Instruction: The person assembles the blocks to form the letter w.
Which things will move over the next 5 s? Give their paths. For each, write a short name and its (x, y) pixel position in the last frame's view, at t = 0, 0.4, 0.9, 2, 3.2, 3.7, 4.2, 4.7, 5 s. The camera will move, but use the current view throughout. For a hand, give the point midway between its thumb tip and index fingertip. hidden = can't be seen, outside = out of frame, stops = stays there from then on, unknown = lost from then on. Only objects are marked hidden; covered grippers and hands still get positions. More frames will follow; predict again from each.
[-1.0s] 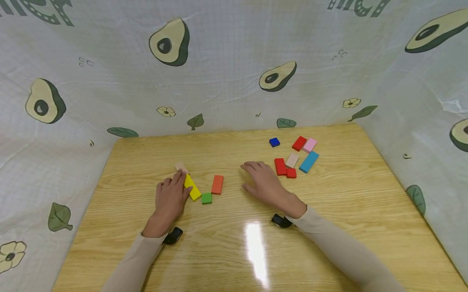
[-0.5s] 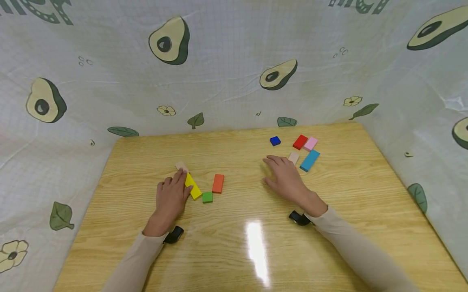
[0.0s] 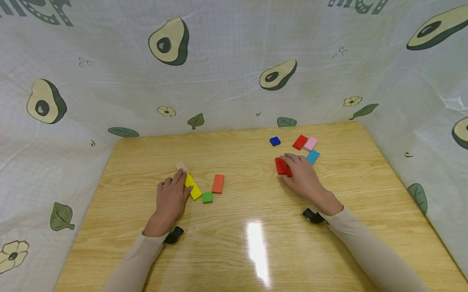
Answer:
red rectangular block: (281, 165) (281, 165) (281, 165) (281, 166) (267, 165) (250, 165) (237, 164) (229, 164) (225, 164)
right hand: (283, 167) (286, 167) (286, 165) (284, 167) (268, 168) (251, 166) (237, 167) (228, 166) (224, 166)

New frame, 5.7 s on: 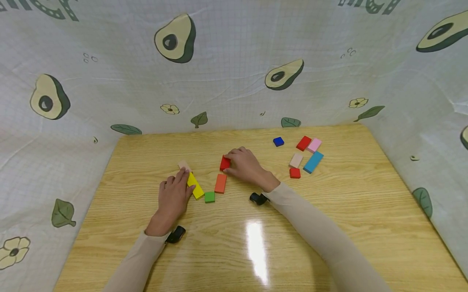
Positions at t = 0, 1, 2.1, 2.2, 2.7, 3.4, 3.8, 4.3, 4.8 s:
right hand: (224, 165) (224, 163) (223, 166) (223, 166) (228, 165) (254, 163) (274, 163) (291, 168) (296, 172)

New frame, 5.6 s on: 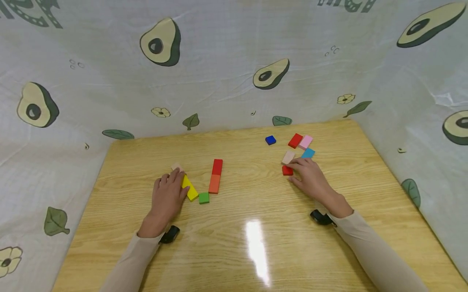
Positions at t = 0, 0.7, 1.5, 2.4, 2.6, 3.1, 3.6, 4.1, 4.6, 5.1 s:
small red square block: (287, 171) (288, 172) (286, 173) (263, 164) (256, 163) (242, 160) (235, 158) (230, 157) stops
left hand: (185, 182) (213, 178) (217, 180) stops
right hand: (290, 172) (291, 174) (290, 175) (265, 166) (258, 164) (243, 161) (235, 159) (230, 158) stops

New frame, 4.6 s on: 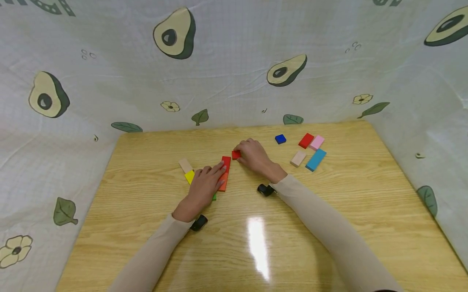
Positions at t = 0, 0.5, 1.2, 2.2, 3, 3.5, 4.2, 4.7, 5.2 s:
plain wooden rectangular block: (298, 158) (298, 158) (298, 158) (298, 158) (298, 158) (298, 158) (295, 158) (272, 163) (259, 165)
right hand: (236, 155) (237, 154) (269, 157) (310, 161) (316, 162) (307, 161) (298, 160) (275, 163) (260, 166)

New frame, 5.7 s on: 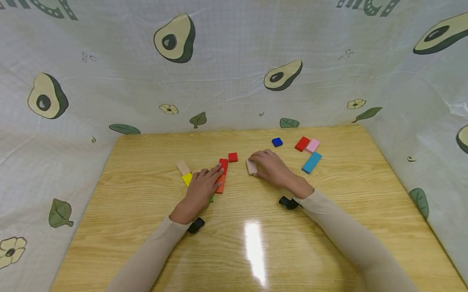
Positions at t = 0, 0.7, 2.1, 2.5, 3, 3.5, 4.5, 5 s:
right hand: (253, 168) (248, 169) (245, 169) (244, 168) (259, 163) (274, 159) (298, 157) (306, 158)

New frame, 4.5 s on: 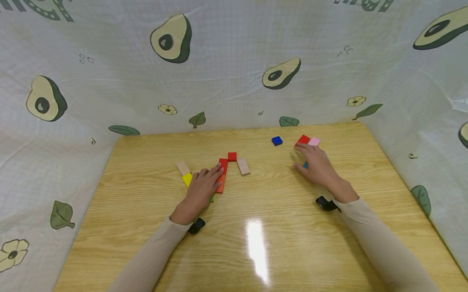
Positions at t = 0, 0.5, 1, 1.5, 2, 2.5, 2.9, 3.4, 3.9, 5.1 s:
pink rectangular block: (314, 142) (314, 142) (314, 142) (314, 142) (312, 143) (312, 143) (309, 143) (289, 156) (273, 170) (254, 187)
right hand: (297, 156) (306, 157) (314, 148) (315, 143) (316, 144) (315, 144) (312, 144) (292, 156) (274, 173) (253, 190)

